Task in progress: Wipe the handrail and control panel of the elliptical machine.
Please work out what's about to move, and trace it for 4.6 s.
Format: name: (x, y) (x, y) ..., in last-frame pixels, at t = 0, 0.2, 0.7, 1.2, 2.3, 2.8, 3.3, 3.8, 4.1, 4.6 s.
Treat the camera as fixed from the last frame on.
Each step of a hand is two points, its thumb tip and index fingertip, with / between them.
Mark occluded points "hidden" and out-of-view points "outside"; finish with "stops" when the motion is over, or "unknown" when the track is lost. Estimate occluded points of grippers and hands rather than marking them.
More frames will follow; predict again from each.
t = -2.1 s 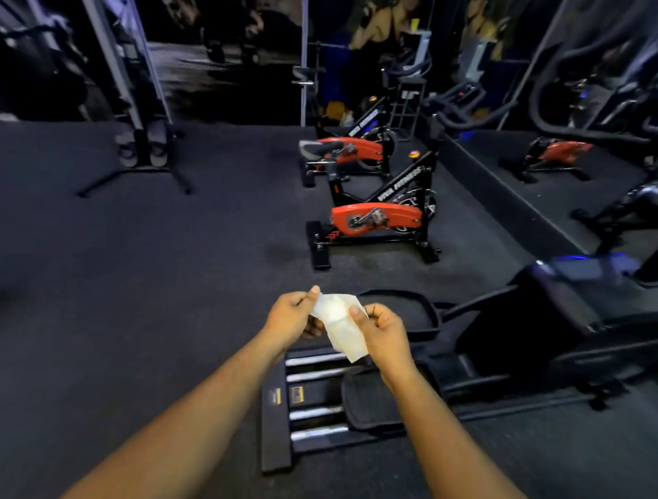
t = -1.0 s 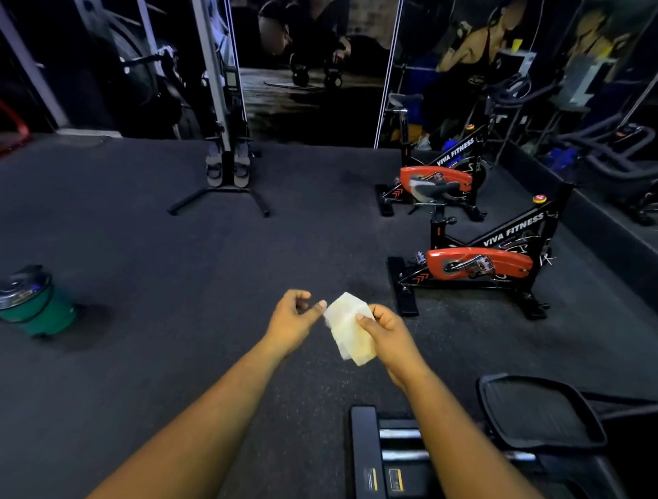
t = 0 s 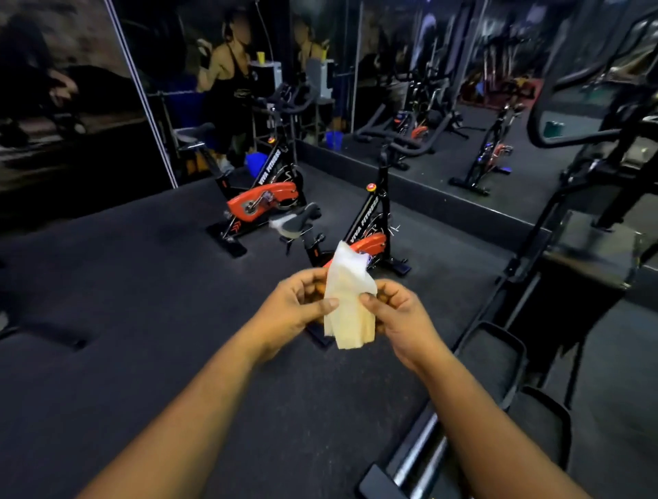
white wet wipe: (349, 295) (355, 269) (381, 218) (408, 188) (520, 155) (562, 70) (580, 42) outside outside outside
left hand: (336, 303)/(337, 278) (341, 255)/(350, 247) (376, 208)/(378, 212) (406, 182)/(407, 183) (517, 144)/(520, 144) (552, 57)/(558, 49) (568, 45)/(576, 18) (594, 35)/(591, 1) (591, 41)/(592, 4) (587, 40)/(585, 1)
right hand: (363, 299)/(359, 293) (372, 262)/(366, 256) (395, 214)/(391, 207) (406, 191)/(408, 197) (531, 154)/(530, 151) (576, 64)/(571, 60) (593, 29)/(588, 32) outside outside outside

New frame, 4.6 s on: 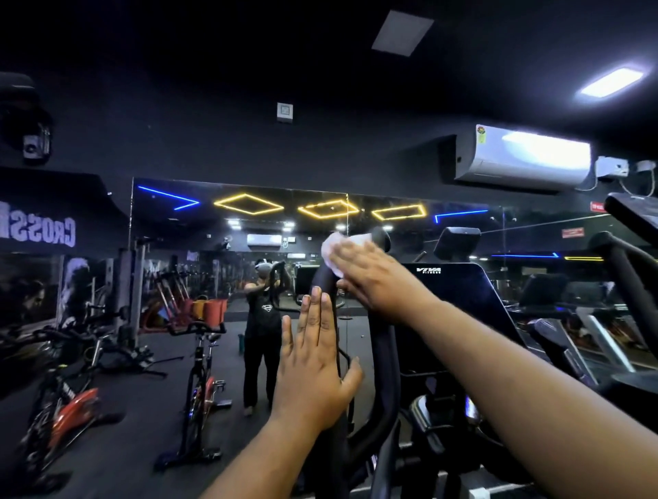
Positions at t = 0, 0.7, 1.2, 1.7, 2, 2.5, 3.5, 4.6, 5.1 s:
white wet wipe: (340, 249) (339, 247) (354, 235) (372, 250) (370, 304) (378, 360) (373, 421) (384, 373) (384, 359)
left hand: (356, 359)/(322, 297) (355, 359)/(321, 298) (355, 360)/(320, 298) (355, 365)/(327, 302) (355, 365)/(329, 303) (353, 374)/(326, 313) (344, 411)/(321, 353) (342, 422)/(322, 366) (344, 426)/(323, 369)
right hand: (342, 277)/(333, 242) (360, 271)/(345, 236) (373, 271)/(347, 237) (388, 288)/(368, 252) (390, 331)/(372, 312) (391, 398)/(372, 375) (373, 458)/(364, 420) (363, 424)/(384, 370) (378, 372)/(396, 333)

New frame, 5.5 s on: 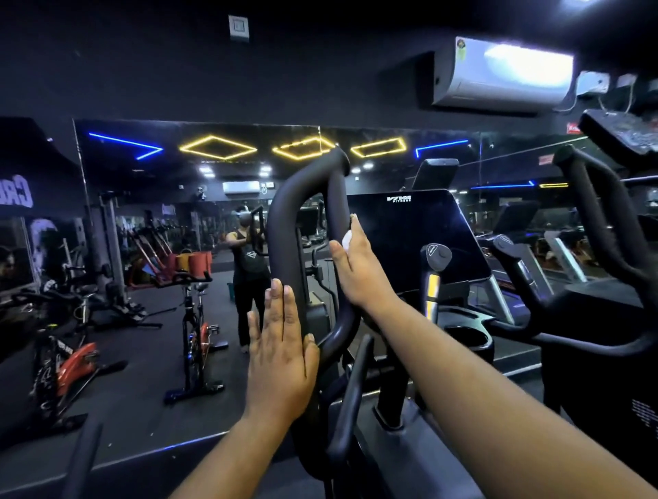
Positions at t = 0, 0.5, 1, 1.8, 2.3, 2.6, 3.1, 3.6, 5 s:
white wet wipe: (347, 241) (332, 253) (348, 223) (332, 247) (335, 288) (322, 306) (322, 148) (296, 183) (300, 386)
left hand: (308, 338)/(285, 290) (308, 340)/(285, 290) (309, 340)/(286, 290) (309, 340)/(286, 290) (322, 295)/(320, 274) (298, 274)/(293, 278) (303, 285)/(267, 238) (301, 286)/(261, 240) (299, 413)/(263, 328)
right hand: (332, 241)/(355, 216) (364, 210)/(329, 256) (330, 213)/(334, 220) (330, 261)/(340, 221) (341, 278)/(342, 279) (324, 286)/(318, 278) (340, 147)/(329, 122) (320, 205)/(297, 171) (330, 434)/(292, 400)

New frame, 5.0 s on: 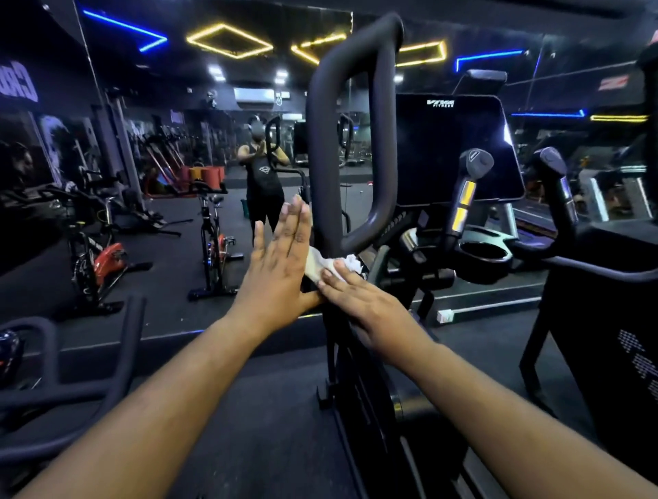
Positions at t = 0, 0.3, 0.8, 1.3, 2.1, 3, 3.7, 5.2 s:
white wet wipe: (331, 268) (353, 316) (349, 303) (358, 264) (350, 445) (356, 472) (377, 470) (382, 456)
left hand: (329, 288)/(301, 208) (336, 347)/(321, 259) (337, 351)/(320, 271) (333, 337)/(311, 255) (341, 434)/(342, 435) (356, 480)/(356, 477) (349, 463)/(362, 465) (347, 456)/(357, 451)
right hand: (355, 309)/(323, 278) (365, 347)/(354, 316) (348, 330)/(344, 299) (367, 305)/(350, 274) (364, 438)/(365, 423) (376, 465)/(370, 469) (398, 467)/(389, 458) (406, 442)/(413, 451)

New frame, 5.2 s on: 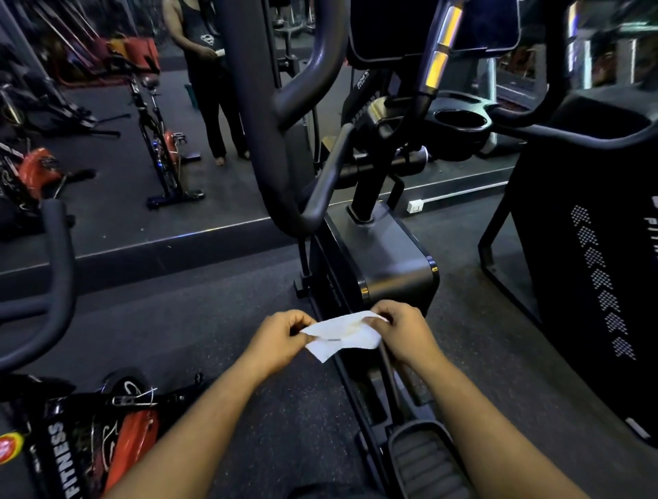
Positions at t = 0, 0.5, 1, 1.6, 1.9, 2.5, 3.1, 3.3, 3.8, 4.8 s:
white wet wipe: (342, 333) (345, 329) (333, 326) (347, 339) (350, 338) (347, 331) (341, 307) (342, 308) (326, 320) (361, 289)
left hand: (309, 337)/(318, 332) (310, 310)/(315, 315) (338, 300)/(325, 318) (322, 324)/(329, 324) (320, 323)/(327, 323) (322, 317)/(327, 318) (298, 277)/(314, 287) (310, 286)/(314, 290) (329, 309)/(336, 300) (330, 281)/(340, 281)
right hand: (365, 320)/(372, 326) (373, 310)/(380, 318) (335, 358)/(332, 312) (356, 325)/(349, 332) (373, 310)/(360, 324) (376, 317)/(368, 321) (390, 311)/(374, 309) (397, 323)/(380, 327) (355, 309)/(350, 281) (374, 284)/(360, 283)

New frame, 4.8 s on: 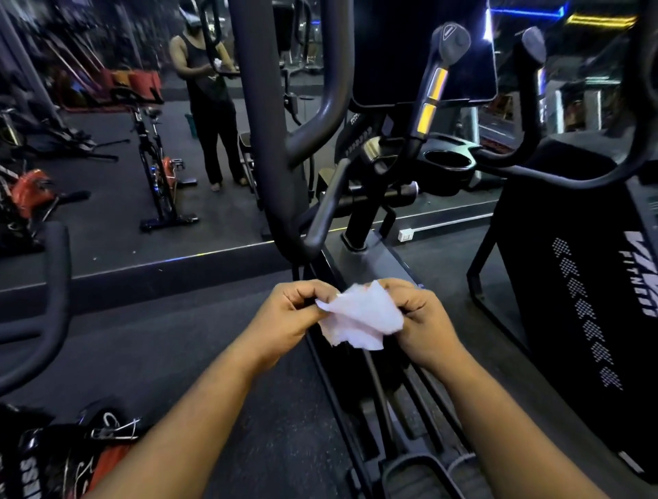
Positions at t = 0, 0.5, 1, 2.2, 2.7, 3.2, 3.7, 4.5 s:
white wet wipe: (360, 315) (366, 313) (401, 270) (418, 111) (427, 90) (446, 43) (451, 32) (439, 64)
left hand: (331, 307)/(340, 306) (351, 308)/(353, 301) (375, 252)/(378, 243) (410, 112)/(425, 125) (416, 129)/(401, 102) (424, 156)/(394, 108) stops
right hand: (372, 310)/(360, 309) (393, 299)/(389, 285) (415, 267)/(412, 256) (408, 157)/(403, 129) (428, 127)/(423, 95) (434, 86)/(444, 43) (426, 78)/(446, 30) (402, 122)/(435, 62)

